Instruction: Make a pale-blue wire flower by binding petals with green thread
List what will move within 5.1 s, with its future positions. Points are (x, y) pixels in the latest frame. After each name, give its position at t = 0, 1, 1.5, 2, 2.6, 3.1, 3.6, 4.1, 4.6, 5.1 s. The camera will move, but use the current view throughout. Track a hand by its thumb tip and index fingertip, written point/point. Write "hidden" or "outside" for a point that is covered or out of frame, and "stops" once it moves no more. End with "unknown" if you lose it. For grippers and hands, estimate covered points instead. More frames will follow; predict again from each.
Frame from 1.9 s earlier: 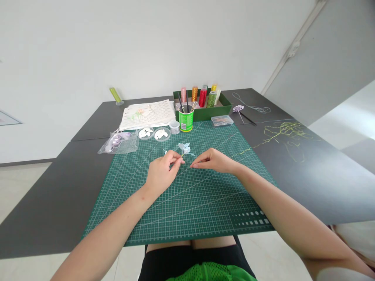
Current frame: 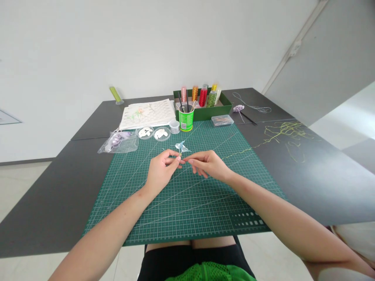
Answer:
pale-blue wire flower: (182, 148) (187, 154) (203, 176) (204, 177) (201, 169) (176, 144) (176, 144) (186, 152) (202, 176) (205, 178)
left hand: (182, 157)/(181, 158) (183, 162)/(183, 165) (192, 178)/(195, 182) (192, 181)/(194, 185) (190, 175)/(190, 178) (173, 153)/(172, 157) (171, 152)/(171, 155) (178, 160)/(180, 162) (193, 178)/(194, 182) (195, 181)/(195, 184)
right hand: (187, 161)/(181, 163) (193, 162)/(190, 166) (193, 158)/(189, 159) (193, 157)/(190, 159) (194, 164)/(195, 170) (190, 171)/(193, 175) (191, 176)/(192, 180) (197, 168)/(194, 173) (197, 153)/(192, 156) (194, 154)/(191, 157)

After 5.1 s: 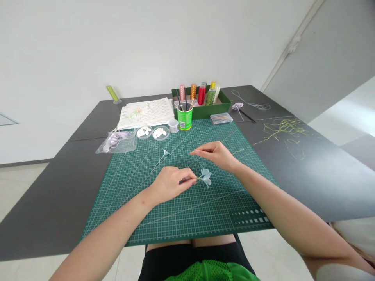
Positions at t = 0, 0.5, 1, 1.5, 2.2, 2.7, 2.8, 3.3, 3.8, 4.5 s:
pale-blue wire flower: (205, 177) (188, 152) (180, 145) (176, 145) (184, 148) (187, 151) (187, 150) (187, 149) (188, 147) (194, 143)
left hand: (195, 180)/(195, 183) (181, 160)/(180, 163) (176, 155)/(178, 153) (176, 152)/(175, 153) (183, 157)/(182, 159) (188, 160)/(187, 160) (187, 161)/(187, 157) (188, 162)/(183, 157) (190, 161)/(192, 165) (188, 160)/(193, 165)
right hand: (193, 152)/(191, 156) (192, 157)/(191, 162) (190, 168)/(187, 169) (192, 150)/(194, 156) (190, 158)/(181, 150) (184, 159)/(182, 157) (185, 158)/(185, 157) (186, 158)/(189, 163) (187, 157)/(189, 162) (191, 151)/(192, 155)

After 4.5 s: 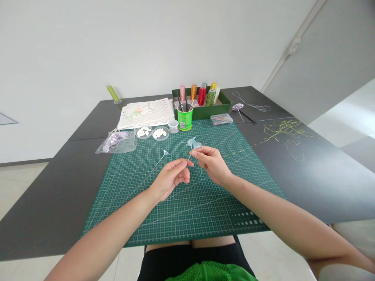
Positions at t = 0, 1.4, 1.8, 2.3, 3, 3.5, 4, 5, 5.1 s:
pale-blue wire flower: (193, 144) (186, 149) (187, 149) (182, 145) (186, 154) (198, 169) (203, 176) (174, 142) (174, 142)
left hand: (188, 160)/(193, 165) (189, 161)/(190, 162) (187, 161)/(189, 162) (180, 157)/(180, 160) (178, 159)/(180, 163) (187, 171)/(189, 176) (193, 178)/(194, 184) (171, 153)/(171, 154) (170, 153)/(171, 154)
right hand: (191, 152)/(191, 155) (186, 159)/(186, 162) (186, 158)/(187, 162) (186, 159)/(185, 164) (191, 159)/(192, 165) (196, 150)/(192, 152) (193, 150)/(190, 151) (189, 165)/(187, 167) (189, 165)/(186, 167)

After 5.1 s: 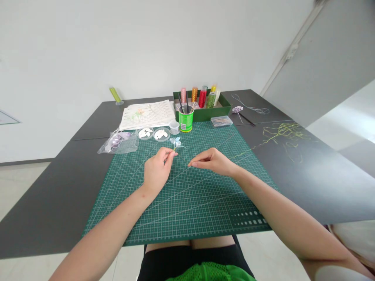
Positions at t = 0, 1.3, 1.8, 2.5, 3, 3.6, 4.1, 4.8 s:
pale-blue wire flower: (176, 143) (182, 148) (188, 149) (199, 139) (197, 141) (192, 144) (186, 149) (185, 149)
small pale-blue petal sprig: (168, 152) (168, 152) (168, 152) (168, 155) (170, 154) (180, 154) (181, 153) (183, 152)
left hand: (173, 153)/(173, 154) (183, 158)/(182, 160) (184, 161)/(182, 162) (166, 155)/(162, 158) (167, 159)/(167, 163) (184, 158)/(182, 161) (185, 159)/(184, 161) (188, 158)/(184, 162)
right hand: (191, 165)/(187, 167) (185, 160)/(180, 159) (186, 159)/(186, 160) (198, 146)/(197, 149) (196, 148)/(195, 150) (191, 150)/(192, 154) (187, 157)/(187, 162) (187, 158)/(188, 162)

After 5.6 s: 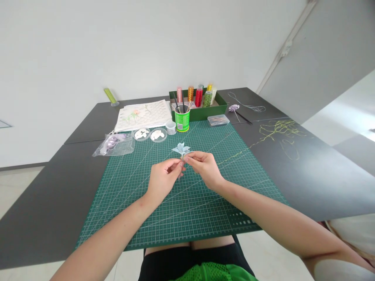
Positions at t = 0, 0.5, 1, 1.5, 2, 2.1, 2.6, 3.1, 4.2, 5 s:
pale-blue wire flower: (182, 149) (184, 150) (187, 150) (183, 149) (183, 151) (183, 152) (189, 164) (187, 163) (175, 147) (203, 180)
left hand: (184, 164)/(187, 166) (181, 157)/(186, 162) (186, 159)/(184, 163) (185, 158)/(183, 166) (185, 161)/(185, 165) (184, 162)/(185, 164) (185, 167)/(189, 170) (185, 166)/(193, 169) (170, 154)/(172, 158) (193, 182)/(197, 188)
right hand: (182, 157)/(183, 162) (181, 159)/(185, 162) (183, 159)/(185, 162) (183, 157)/(184, 163) (183, 157)/(185, 162) (183, 157)/(185, 162) (181, 170)/(197, 175) (184, 167)/(195, 175) (183, 165)/(182, 168) (190, 155)/(187, 157)

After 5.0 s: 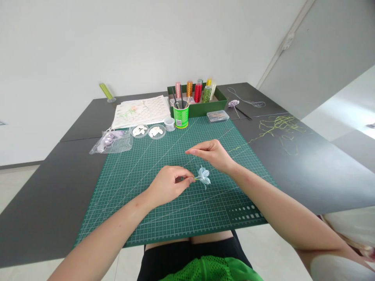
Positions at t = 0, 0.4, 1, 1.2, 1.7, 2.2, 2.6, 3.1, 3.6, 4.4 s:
pale-blue wire flower: (203, 176) (202, 172) (174, 144) (177, 145) (166, 137) (176, 144) (179, 148) (201, 175) (194, 161) (176, 145)
left hand: (192, 179)/(197, 185) (191, 176)/(193, 182) (167, 151)/(168, 153) (169, 152)/(170, 150) (160, 146)/(164, 149) (170, 153)/(173, 154) (172, 155)/(174, 157) (191, 176)/(191, 183) (184, 166)/(185, 171) (169, 153)/(171, 153)
right hand: (188, 151)/(185, 154) (186, 156)/(184, 156) (182, 166)/(181, 168) (182, 169)/(180, 171) (196, 139)/(200, 147) (178, 164)/(170, 160) (185, 165)/(182, 170) (191, 148)/(186, 151) (185, 155)/(184, 159) (187, 170)/(184, 172)

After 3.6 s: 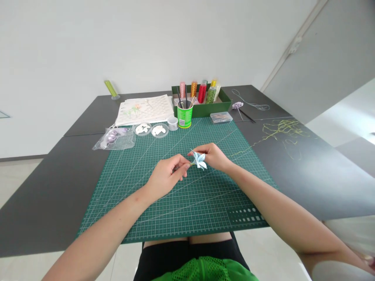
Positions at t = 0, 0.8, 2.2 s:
pale-blue wire flower: (199, 161) (181, 144) (179, 142)
left hand: (189, 165)/(189, 170) (174, 152)/(176, 151) (173, 149)/(176, 151)
right hand: (189, 154)/(188, 158) (193, 169)/(189, 171) (191, 157)/(184, 160)

